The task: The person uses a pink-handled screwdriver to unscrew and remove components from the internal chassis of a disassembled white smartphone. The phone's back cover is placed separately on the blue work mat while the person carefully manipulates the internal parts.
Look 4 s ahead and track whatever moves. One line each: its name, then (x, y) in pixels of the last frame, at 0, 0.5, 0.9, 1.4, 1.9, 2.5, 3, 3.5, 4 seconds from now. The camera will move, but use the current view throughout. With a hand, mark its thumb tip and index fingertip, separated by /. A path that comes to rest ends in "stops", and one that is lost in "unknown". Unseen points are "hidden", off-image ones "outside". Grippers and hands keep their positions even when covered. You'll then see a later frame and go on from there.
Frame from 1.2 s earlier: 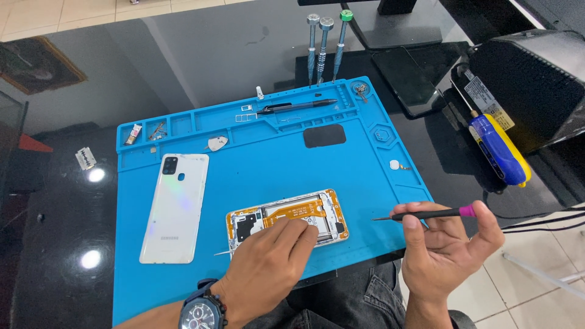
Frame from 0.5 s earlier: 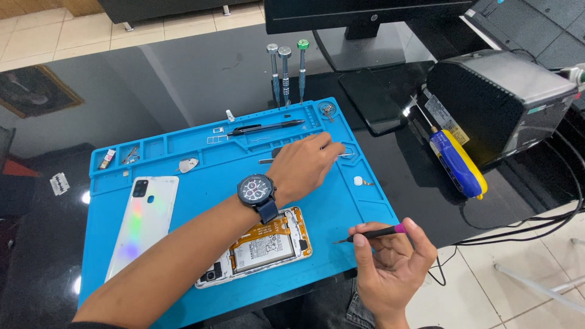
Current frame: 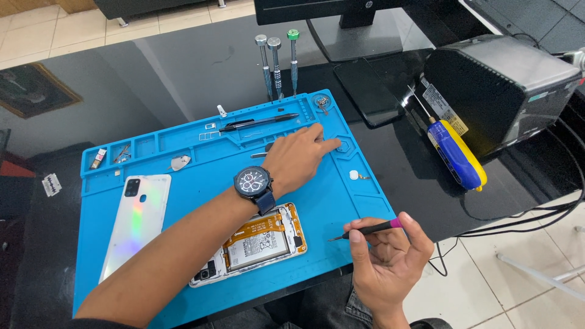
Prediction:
pink-handled black screwdriver: (369, 229) (370, 229) (368, 231) (327, 252) (307, 245) (306, 239) (302, 241) (312, 240) (308, 242)
metal tweezers: (298, 152) (297, 152) (267, 177) (221, 228) (224, 231) stops
left hand: (322, 151)/(337, 141) (322, 153)/(342, 132) (299, 177)/(310, 171) (261, 250)/(263, 234) (262, 255)/(264, 237) (262, 246)/(262, 239) (259, 243)/(259, 243) stops
right hand: (357, 234)/(399, 216) (357, 232)/(400, 216) (357, 234)/(402, 219) (317, 253)/(356, 249) (302, 256)/(325, 239) (306, 252)/(312, 228) (302, 252)/(308, 229) (303, 246)/(330, 232) (307, 247)/(324, 232)

